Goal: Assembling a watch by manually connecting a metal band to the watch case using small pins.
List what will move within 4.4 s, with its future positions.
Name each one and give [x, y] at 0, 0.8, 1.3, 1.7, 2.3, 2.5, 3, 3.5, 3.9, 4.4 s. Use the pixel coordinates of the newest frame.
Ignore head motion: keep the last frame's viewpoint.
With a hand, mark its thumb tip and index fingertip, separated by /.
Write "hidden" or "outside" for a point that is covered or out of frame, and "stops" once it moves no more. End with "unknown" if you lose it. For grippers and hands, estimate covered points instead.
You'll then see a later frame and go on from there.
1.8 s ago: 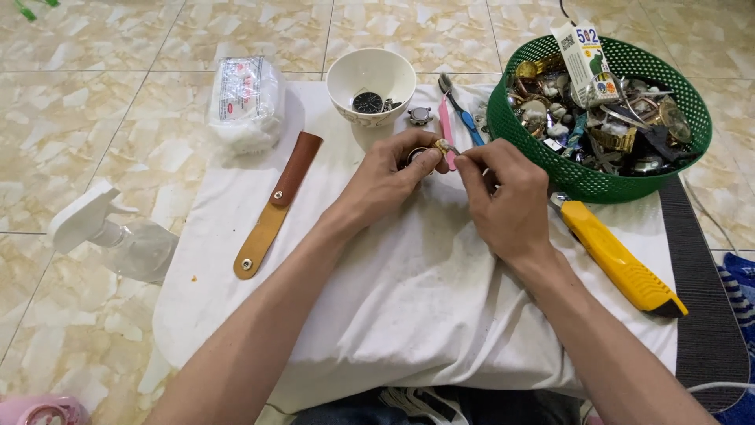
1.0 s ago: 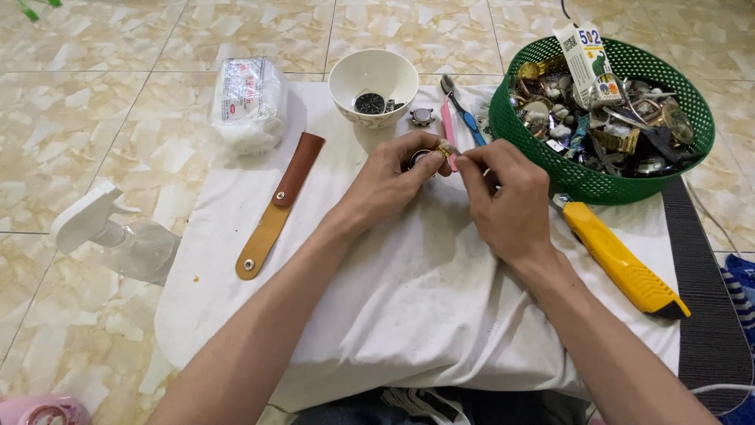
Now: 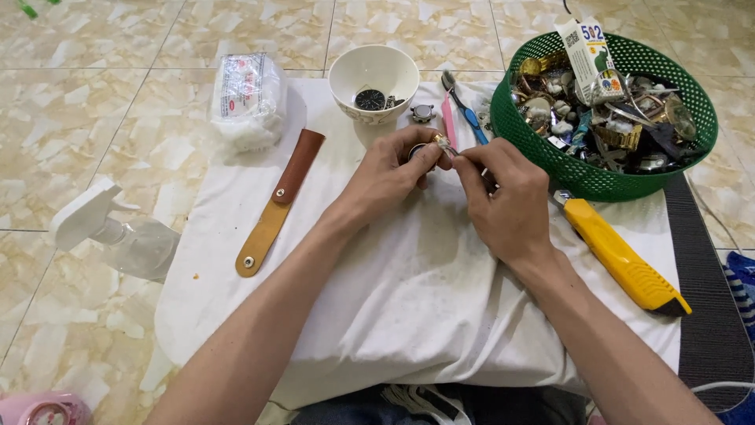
left hand: [439, 146]/[451, 143] [443, 163]/[437, 138] [441, 176]/[435, 148] [451, 165]/[447, 146] [450, 154]/[454, 145] stops

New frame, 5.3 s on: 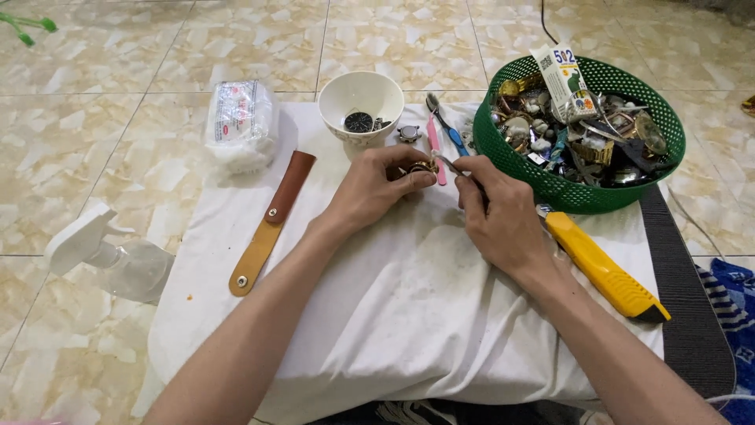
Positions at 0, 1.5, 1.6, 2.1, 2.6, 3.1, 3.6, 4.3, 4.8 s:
left hand: [437, 183]/[433, 168] [426, 168]/[429, 162] [426, 168]/[428, 161] [417, 170]/[420, 153] [415, 174]/[413, 153] [427, 186]/[413, 162] [444, 183]/[433, 162] [451, 188]/[435, 162] [446, 182]/[432, 159]

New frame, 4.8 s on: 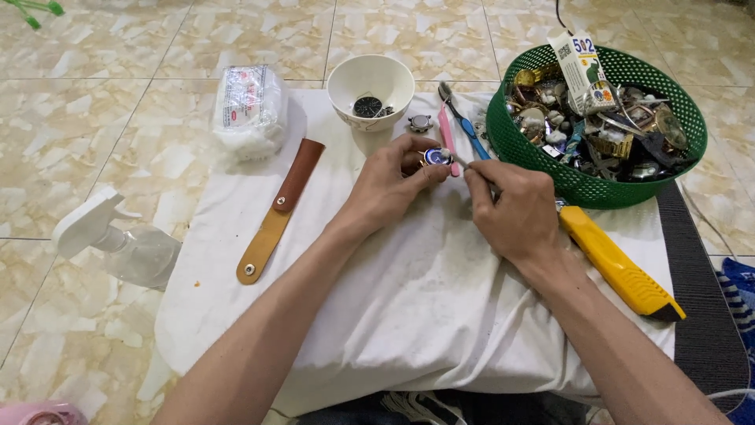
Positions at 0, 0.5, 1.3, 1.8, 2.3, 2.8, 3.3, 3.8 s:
gold watch with blue dial and metal band: [434, 157] [434, 152] [420, 161] [424, 163] stops
metal tweezers: [466, 166] [463, 164] [467, 158] [444, 175] stops
left hand: [456, 173]/[441, 150] [440, 154]/[429, 139] [408, 129]/[443, 143] [393, 133]/[451, 143] [384, 135]/[451, 144] [415, 148]/[445, 147] [420, 154]/[444, 145] [416, 149]/[445, 144]
right hand: [472, 164]/[469, 167] [471, 165]/[465, 163] [476, 161]/[466, 153] [449, 179]/[447, 183] [457, 179]/[456, 184] [455, 177]/[453, 183] [452, 179]/[452, 176] [452, 178]/[446, 181]

